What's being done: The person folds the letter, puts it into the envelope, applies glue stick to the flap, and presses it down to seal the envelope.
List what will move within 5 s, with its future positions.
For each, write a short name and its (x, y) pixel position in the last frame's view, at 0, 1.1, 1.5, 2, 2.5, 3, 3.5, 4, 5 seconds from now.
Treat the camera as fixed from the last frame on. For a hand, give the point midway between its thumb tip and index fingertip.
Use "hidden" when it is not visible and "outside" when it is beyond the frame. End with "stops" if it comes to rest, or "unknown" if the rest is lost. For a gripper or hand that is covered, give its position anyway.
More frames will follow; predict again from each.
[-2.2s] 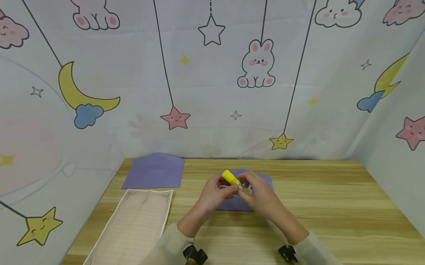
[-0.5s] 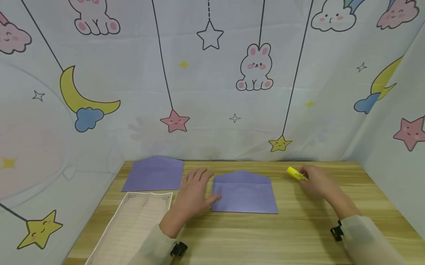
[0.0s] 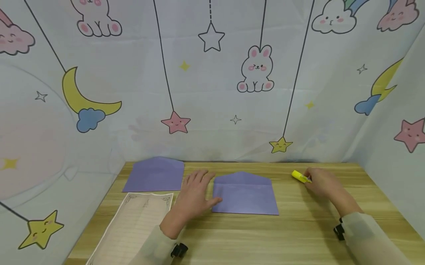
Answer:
left hand: (215, 185) (215, 186) (215, 186) (215, 186) (215, 181) (215, 173) (216, 175) (216, 177) (216, 186)
right hand: (300, 179) (299, 180) (299, 181) (299, 180) (287, 174) (265, 173) (258, 178) (259, 179) (260, 190)

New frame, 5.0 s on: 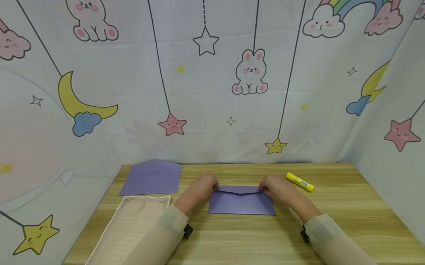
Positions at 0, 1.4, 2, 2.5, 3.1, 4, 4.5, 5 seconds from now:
purple envelope: (241, 199) (241, 200) (242, 200) (241, 200) (242, 200) (242, 200) (239, 192) (238, 179)
left hand: (213, 187) (234, 201) (234, 203) (229, 201) (224, 202) (223, 204) (212, 199) (213, 186)
right hand: (256, 190) (240, 202) (242, 203) (246, 201) (251, 203) (259, 205) (259, 199) (257, 185)

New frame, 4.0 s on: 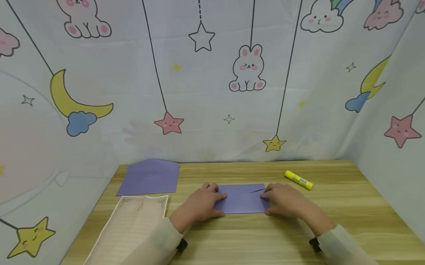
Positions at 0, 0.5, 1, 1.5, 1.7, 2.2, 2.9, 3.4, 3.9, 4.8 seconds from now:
purple envelope: (240, 199) (237, 192) (236, 178) (235, 174) (235, 174) (239, 172) stops
cream lined letter paper: (129, 231) (129, 231) (129, 231) (129, 231) (129, 231) (129, 231) (129, 231) (141, 231) (138, 228) (207, 198)
left hand: (222, 203) (210, 199) (211, 185) (210, 180) (209, 179) (190, 177) (125, 204) (124, 210) (119, 197) (182, 167)
right hand: (258, 203) (258, 198) (256, 184) (255, 180) (254, 179) (256, 178) (256, 185) (256, 187) (255, 185) (245, 172)

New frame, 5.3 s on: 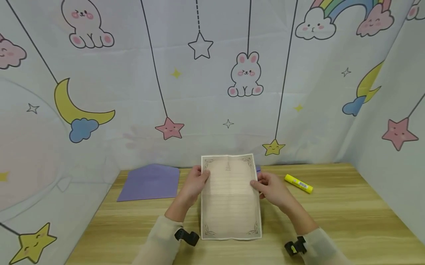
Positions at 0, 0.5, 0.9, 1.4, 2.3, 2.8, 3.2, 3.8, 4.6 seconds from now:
cream lined letter paper: (230, 197) (239, 186) (238, 185) (234, 181) (234, 182) (235, 192) (240, 197) (241, 216) (233, 192)
left hand: (205, 169) (216, 180) (215, 182) (211, 178) (209, 171) (210, 178) (211, 184) (227, 200) (217, 184)
right hand: (247, 181) (255, 174) (256, 173) (255, 166) (250, 177) (252, 179) (253, 176) (244, 186) (251, 179)

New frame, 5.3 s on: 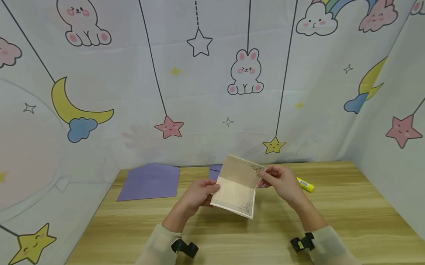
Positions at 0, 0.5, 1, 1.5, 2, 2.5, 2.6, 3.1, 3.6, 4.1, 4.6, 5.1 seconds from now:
cream lined letter paper: (237, 186) (229, 189) (229, 185) (233, 189) (236, 191) (237, 195) (238, 195) (240, 186) (244, 190) (241, 209) (240, 204) (230, 190)
left hand: (217, 185) (212, 178) (212, 178) (224, 181) (228, 185) (234, 186) (233, 185) (223, 180) (224, 183) (235, 190) (231, 185) (215, 172)
right hand: (254, 174) (243, 191) (241, 197) (241, 181) (239, 184) (237, 187) (239, 187) (247, 179) (248, 179) (238, 189) (238, 187) (245, 183)

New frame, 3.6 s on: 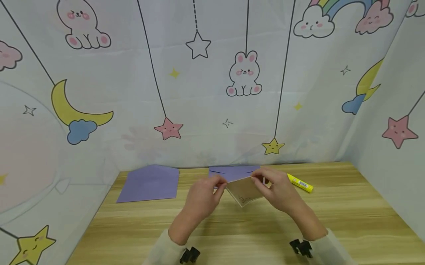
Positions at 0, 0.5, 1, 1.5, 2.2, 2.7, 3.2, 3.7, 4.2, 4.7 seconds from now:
cream lined letter paper: (243, 191) (241, 210) (239, 205) (230, 191) (237, 190) (232, 180) (233, 179) (236, 179) (241, 175) (251, 178)
left hand: (224, 184) (234, 191) (231, 185) (214, 173) (216, 181) (216, 183) (220, 185) (223, 187) (212, 179) (179, 176)
right hand: (247, 180) (237, 190) (237, 188) (244, 184) (251, 174) (252, 167) (241, 177) (243, 178) (248, 174) (257, 175)

